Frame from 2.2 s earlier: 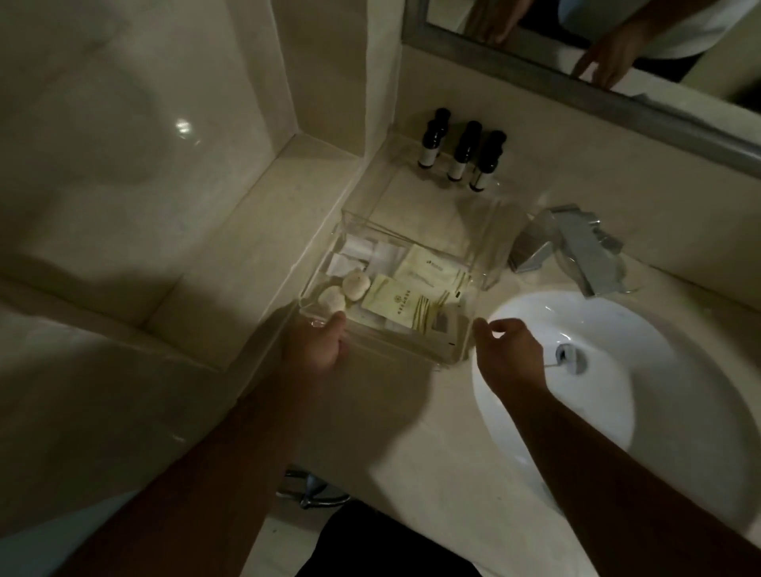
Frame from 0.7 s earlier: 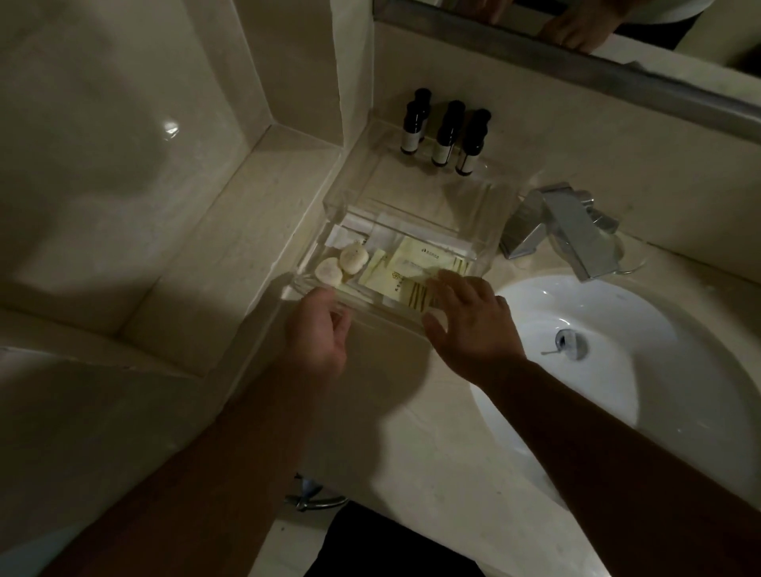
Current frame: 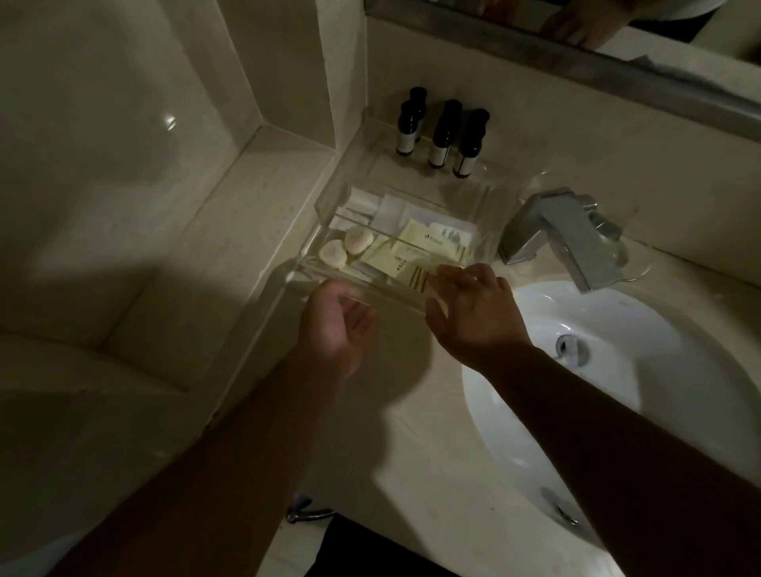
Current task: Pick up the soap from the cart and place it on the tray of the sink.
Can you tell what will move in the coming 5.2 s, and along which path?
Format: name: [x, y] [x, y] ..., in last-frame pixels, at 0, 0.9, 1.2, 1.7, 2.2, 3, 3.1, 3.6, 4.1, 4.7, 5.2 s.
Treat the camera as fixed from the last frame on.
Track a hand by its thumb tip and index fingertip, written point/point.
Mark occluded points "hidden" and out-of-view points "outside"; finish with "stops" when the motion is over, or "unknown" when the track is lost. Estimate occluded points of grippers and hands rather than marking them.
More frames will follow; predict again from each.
clear plastic toiletry drawer tray: [390, 253] [409, 218] [413, 210] [415, 202] [428, 215] [428, 215] [428, 215] hidden hidden hidden hidden
left hand: [356, 291]/[362, 286] [373, 243]/[372, 241] [378, 228]/[374, 230] [384, 217]/[382, 224] [360, 240]/[363, 262] [564, 184]/[511, 175] [758, 85]/[650, 30] unknown
right hand: [432, 302]/[440, 287] [448, 287]/[463, 234] [454, 272]/[465, 230] [457, 270]/[465, 234] [455, 307]/[468, 266] outside outside unknown

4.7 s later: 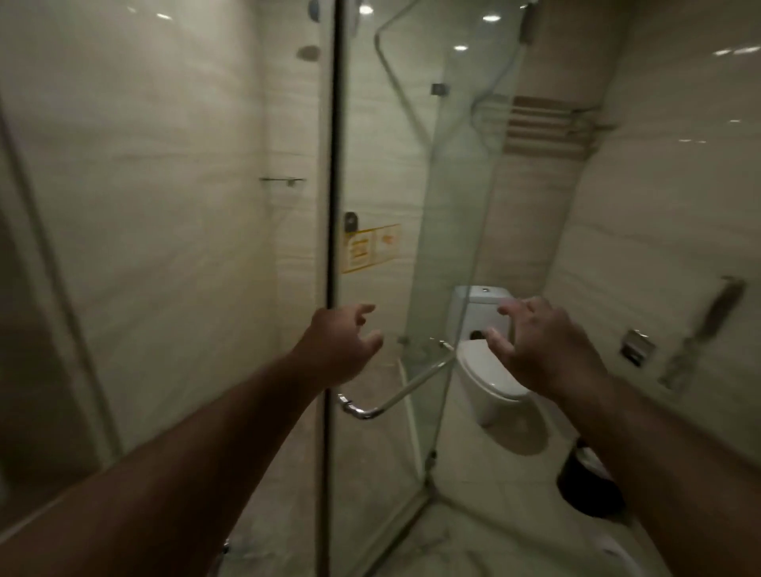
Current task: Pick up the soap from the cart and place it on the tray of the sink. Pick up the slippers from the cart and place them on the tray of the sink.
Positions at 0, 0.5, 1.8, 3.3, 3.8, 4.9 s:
left hand: [381, 336]/[370, 307] [690, 363]/[667, 329] outside outside outside outside
right hand: [486, 329]/[499, 306] outside outside unknown

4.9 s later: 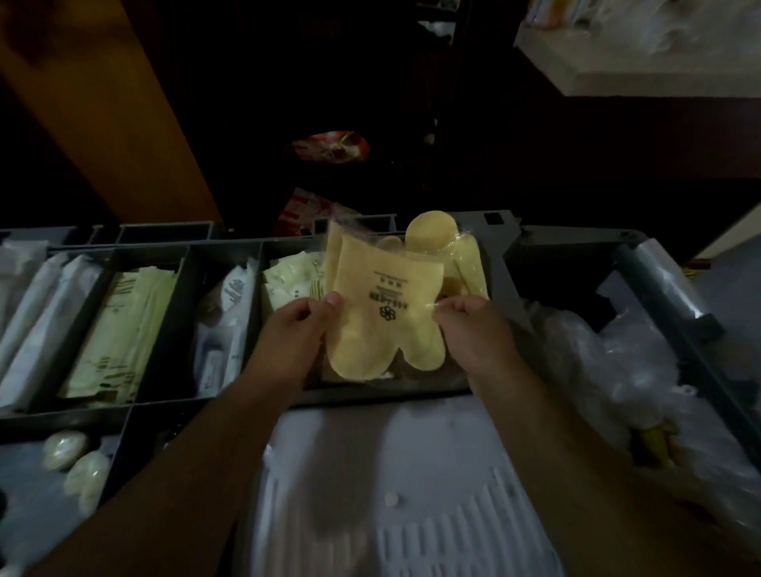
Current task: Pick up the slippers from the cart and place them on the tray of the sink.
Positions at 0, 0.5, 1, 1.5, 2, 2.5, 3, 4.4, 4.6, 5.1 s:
yellow mitt in clear wrapper: [385, 307] [190, 390] outside hidden hidden hidden hidden hidden hidden hidden
yellow mitt in clear wrapper: [334, 256] [52, 371] outside hidden hidden hidden hidden hidden hidden hidden
left hand: [333, 292]/[340, 323] [87, 440]/[106, 375] outside unknown
right hand: [436, 306]/[431, 305] [245, 383]/[232, 371] outside outside unknown

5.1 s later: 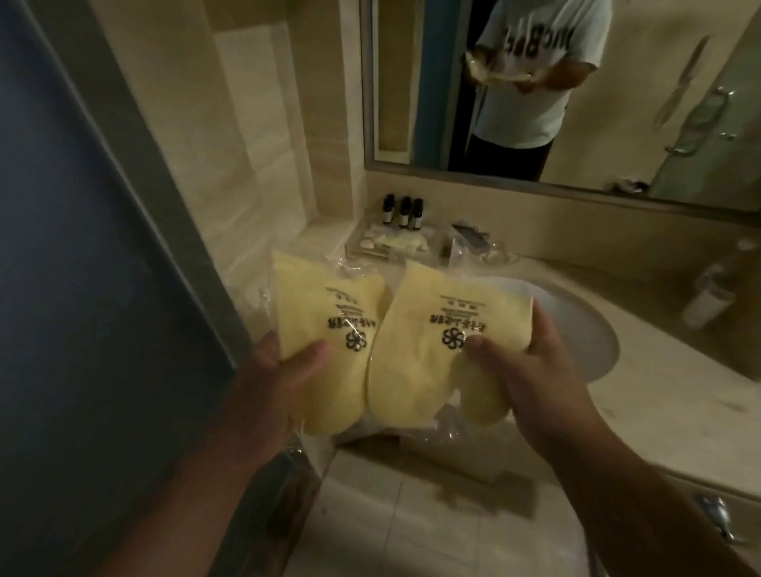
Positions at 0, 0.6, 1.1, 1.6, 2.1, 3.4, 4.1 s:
yellow mitt in clear wrapper: [447, 341] [461, 200] [451, 200] [454, 204] [448, 205] [395, 204] [419, 206]
yellow mitt in clear wrapper: [329, 339] [386, 243] [393, 235] [392, 238] [388, 239] hidden hidden
left hand: [327, 344]/[326, 320] [386, 245]/[384, 240] [390, 233]/[392, 234] [390, 236]/[394, 240] [388, 243]/[389, 249] [354, 214]/[343, 221] [507, 114]/[499, 114]
right hand: [468, 339]/[494, 299] [485, 231]/[499, 206] [473, 226]/[483, 210] [472, 223]/[480, 218] [470, 227]/[472, 215] [411, 219]/[422, 225] [605, 129]/[614, 131]

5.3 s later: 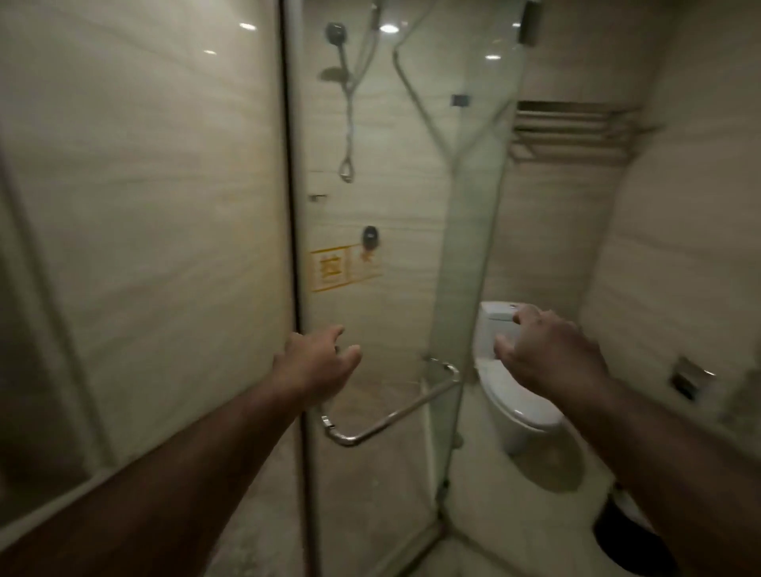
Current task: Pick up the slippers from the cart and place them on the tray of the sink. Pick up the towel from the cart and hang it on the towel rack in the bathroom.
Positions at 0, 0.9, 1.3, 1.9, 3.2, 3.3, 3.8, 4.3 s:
left hand: [366, 345]/[343, 330] outside outside outside unknown
right hand: [496, 332]/[516, 317] outside unknown

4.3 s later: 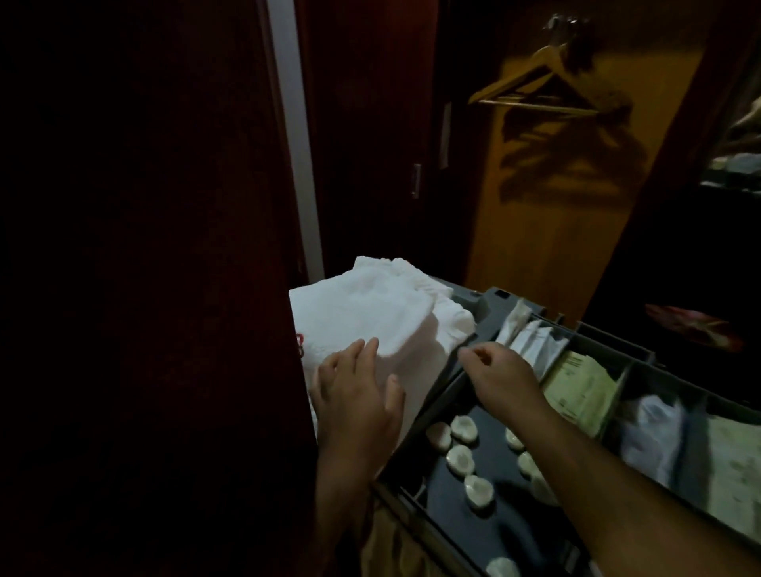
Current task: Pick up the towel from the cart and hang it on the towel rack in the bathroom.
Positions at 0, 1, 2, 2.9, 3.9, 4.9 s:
white towel with red logo: [357, 315] [363, 316] [409, 335] [431, 475] hidden outside
left hand: [392, 369]/[372, 333] [344, 335]/[315, 327] [429, 342]/[388, 315] [409, 460]/[377, 395] unknown
right hand: [461, 348]/[463, 365] [397, 321]/[404, 321] [456, 351]/[440, 366] [479, 442]/[460, 418] outside outside

